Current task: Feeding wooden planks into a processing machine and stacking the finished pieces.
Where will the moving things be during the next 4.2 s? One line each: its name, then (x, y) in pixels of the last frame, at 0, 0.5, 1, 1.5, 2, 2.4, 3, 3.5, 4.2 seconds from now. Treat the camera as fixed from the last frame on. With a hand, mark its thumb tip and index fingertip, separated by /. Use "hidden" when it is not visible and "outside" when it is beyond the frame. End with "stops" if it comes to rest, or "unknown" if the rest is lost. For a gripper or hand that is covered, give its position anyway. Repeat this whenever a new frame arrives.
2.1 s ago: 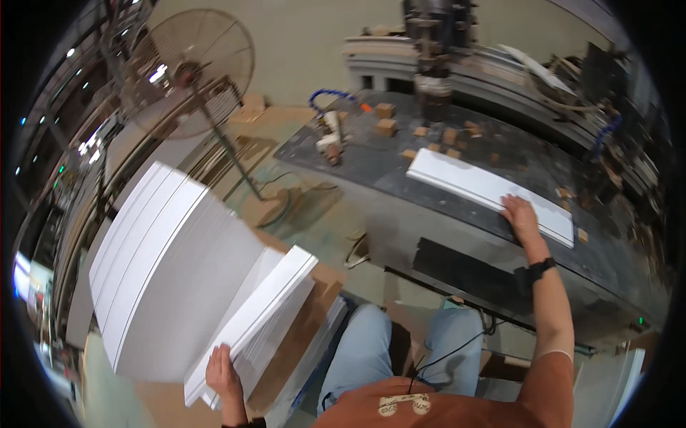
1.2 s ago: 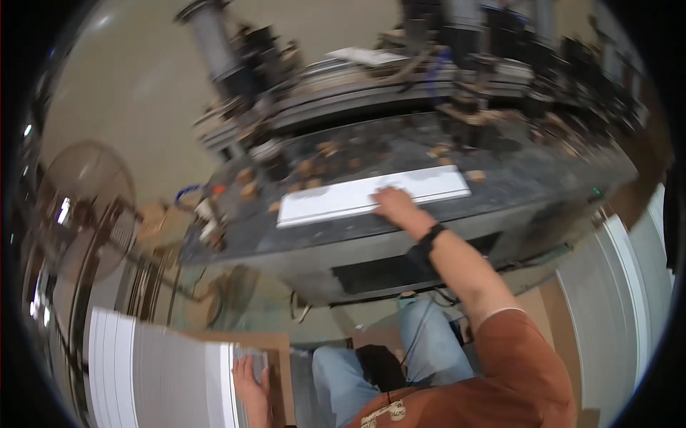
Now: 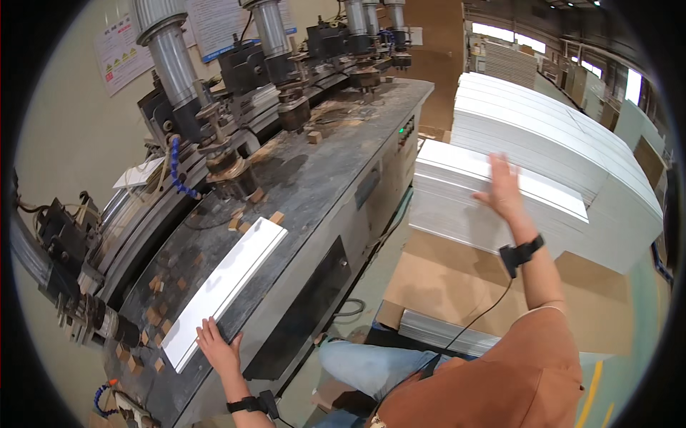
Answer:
white grooved plank: (223, 287) (206, 299) (194, 341) outside outside outside hidden hidden hidden
white grooved plank: (502, 178) (483, 177) (255, 260) (218, 305) (205, 302) (204, 303) (207, 303) (220, 288) (217, 291)
white grooved plank: hidden hidden (491, 189) (491, 189) (491, 189) (491, 189) (491, 189) (491, 189) (512, 183)
left hand: (240, 338)/(210, 318) (242, 334)/(211, 317) (237, 339)/(220, 333) outside unknown
right hand: (476, 200)/(490, 160) (504, 195)/(497, 180) (292, 242)/(276, 240) (240, 305)/(224, 297) (229, 300)/(215, 289) (228, 300)/(213, 289) (219, 319)/(208, 302) (237, 305)/(224, 288) (512, 210)/(525, 185)

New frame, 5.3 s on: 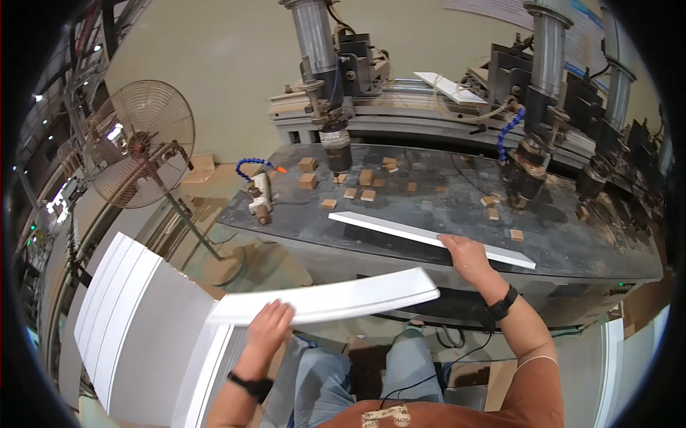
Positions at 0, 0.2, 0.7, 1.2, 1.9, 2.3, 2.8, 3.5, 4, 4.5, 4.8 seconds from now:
white grooved plank: (327, 300) (256, 341) (205, 373) (212, 377) (222, 322) (222, 322) (222, 322) (222, 322) (222, 322) (222, 322) hidden
white grooved plank: (431, 238) (419, 231) (407, 218) (409, 220) (429, 224) (431, 223) (431, 222) (425, 220) (326, 296) (202, 359) (199, 369)
white grooved plank: (613, 369) (613, 369) (613, 369) (613, 369) (613, 369) (613, 369) (613, 369) (572, 315) (428, 237) (402, 217) (401, 219)
left hand: (287, 321)/(291, 310) (223, 372)/(224, 363) (190, 410)/(187, 402) (221, 406)/(201, 390) (383, 264)/(381, 239) (403, 264)/(402, 228) (401, 261)/(400, 224) (403, 261)/(402, 227) (291, 314)/(298, 301) (190, 403)/(189, 395) (205, 406)/(196, 395)
right hand: (453, 250)/(445, 240) (434, 251)/(427, 237) (434, 238)/(432, 223) (438, 237)/(434, 221) (421, 238)/(430, 222) (434, 243)/(443, 225) unknown

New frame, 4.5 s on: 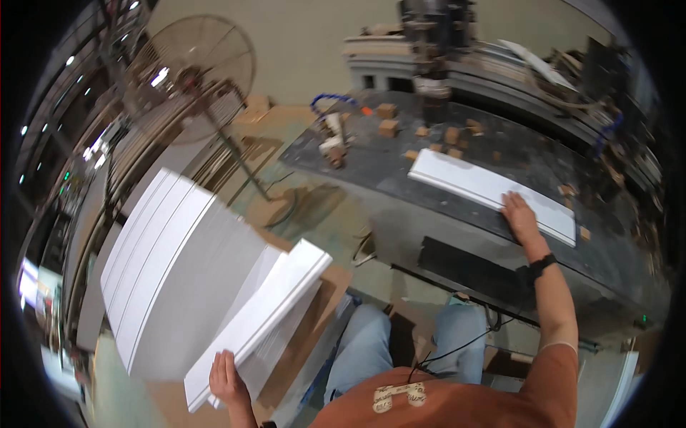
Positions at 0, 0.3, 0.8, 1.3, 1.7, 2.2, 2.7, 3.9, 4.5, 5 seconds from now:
white grooved plank: (257, 319) (248, 326) (273, 260) (273, 260) (273, 260) (273, 260) (273, 260) hidden hidden hidden
white grooved plank: (495, 190) (497, 191) (506, 193) (512, 201) (509, 199) (507, 198) (510, 199) (235, 321) (248, 303) (248, 303)
white grooved plank: hidden hidden hidden hidden hidden hidden (633, 363) (492, 190) (496, 192) (517, 201)
left hand: (230, 360)/(230, 352) (243, 362)/(235, 350) (252, 347)/(235, 332) (426, 249)/(433, 223) (466, 233)/(477, 192) (465, 229)/(478, 190) (476, 233)/(483, 192) (216, 365)/(213, 355) (242, 343)/(233, 329) (473, 234)/(478, 198)
right hand: (503, 212)/(507, 196) (506, 211)/(508, 196) (510, 213)/(512, 199) (497, 212)/(509, 201) (522, 234)/(533, 218) unknown

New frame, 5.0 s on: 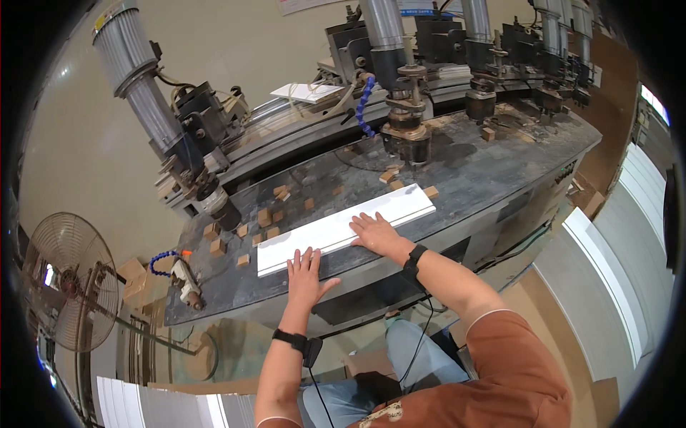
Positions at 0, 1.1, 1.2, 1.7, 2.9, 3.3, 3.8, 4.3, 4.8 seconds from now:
white grooved plank: (345, 228) (349, 229) (345, 230) (306, 285) outside (199, 413) stops
white grooved plank: (611, 276) (604, 275) (573, 265) (344, 241) (316, 241) (329, 234) (347, 227) stops
white grooved plank: hidden hidden (607, 278) (607, 278) (607, 278) (607, 278) (607, 278) (607, 278) (574, 264)
left hand: (334, 281)/(314, 253) (336, 280)/(312, 244) (341, 278)/(317, 242) (308, 304)/(305, 298) outside (256, 369)/(241, 356) (337, 280)/(312, 248) (326, 282)/(305, 247) (336, 279)/(313, 246)
right hand: (352, 245)/(352, 226) (607, 305)/(614, 290) (591, 291)/(590, 279) (393, 227)/(379, 222) (354, 240)/(341, 228) (333, 251)/(329, 234) (361, 245)/(357, 227) (580, 282)/(606, 260) (584, 292)/(586, 274)

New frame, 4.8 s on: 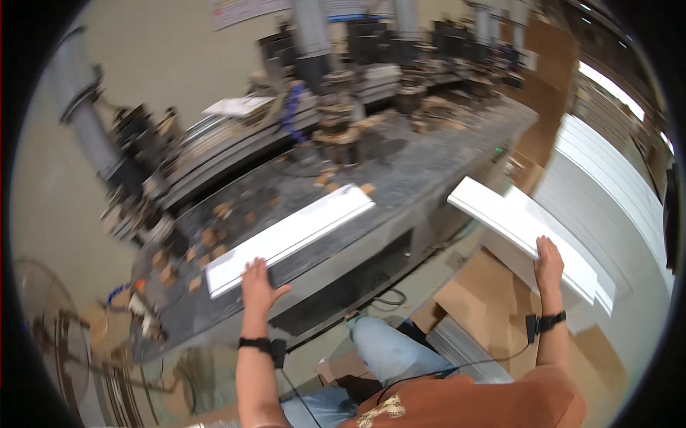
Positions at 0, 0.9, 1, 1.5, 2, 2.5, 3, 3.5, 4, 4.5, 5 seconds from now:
white grooved plank: (289, 238) outside outside outside outside outside outside outside outside outside hidden
white grooved plank: (525, 231) (278, 250) (272, 247) (264, 251) (274, 245) (292, 238) (288, 237) (282, 240) (272, 274) (222, 427) outside
white grooved plank: (570, 244) (570, 244) (570, 244) (570, 244) (570, 244) (570, 244) (570, 244) (555, 241) (408, 224) (284, 253) (263, 249)
left hand: (291, 290)/(262, 260) outside outside outside outside (278, 303)/(258, 274) (274, 294)/(254, 260) (273, 294)/(251, 261) (272, 302)/(266, 287) outside outside
right hand: (541, 256)/(539, 240) (300, 259)/(287, 246) (293, 256)/(282, 244) (288, 252)/(277, 242) (287, 256)/(276, 244) (290, 259)/(285, 243) (447, 242)/(448, 211) (562, 273)/(570, 257) (456, 230)/(444, 223) (313, 258)/(299, 251) (296, 247)/(286, 238)

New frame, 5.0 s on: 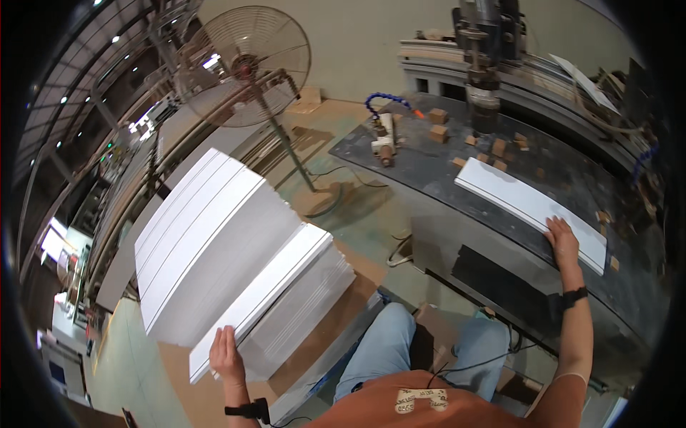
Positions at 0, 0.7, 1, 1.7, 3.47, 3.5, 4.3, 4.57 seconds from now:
white grooved plank: (260, 296) (302, 246) (302, 246) (302, 246) (302, 246) (302, 246) hidden hidden
white grooved plank: (534, 208) (539, 210) (547, 218) (555, 225) (298, 284) (288, 287) (261, 292) (285, 268)
white grooved plank: hidden hidden hidden hidden (553, 213) (550, 210) (537, 209) (558, 212)
left hand: (230, 339)/(230, 328) (299, 311)/(291, 295) (455, 245)/(463, 222) (497, 241)/(513, 204) (246, 320)/(247, 313) (241, 324)/(242, 317) (257, 329)/(243, 313) (356, 271)/(356, 251)
right hand: (547, 235)/(549, 220) (536, 232)/(541, 218) (531, 228)/(540, 217) (578, 314)/(601, 296) (537, 239)/(542, 221) (537, 237)/(542, 219) (540, 234)/(544, 217) (524, 225)/(531, 209)

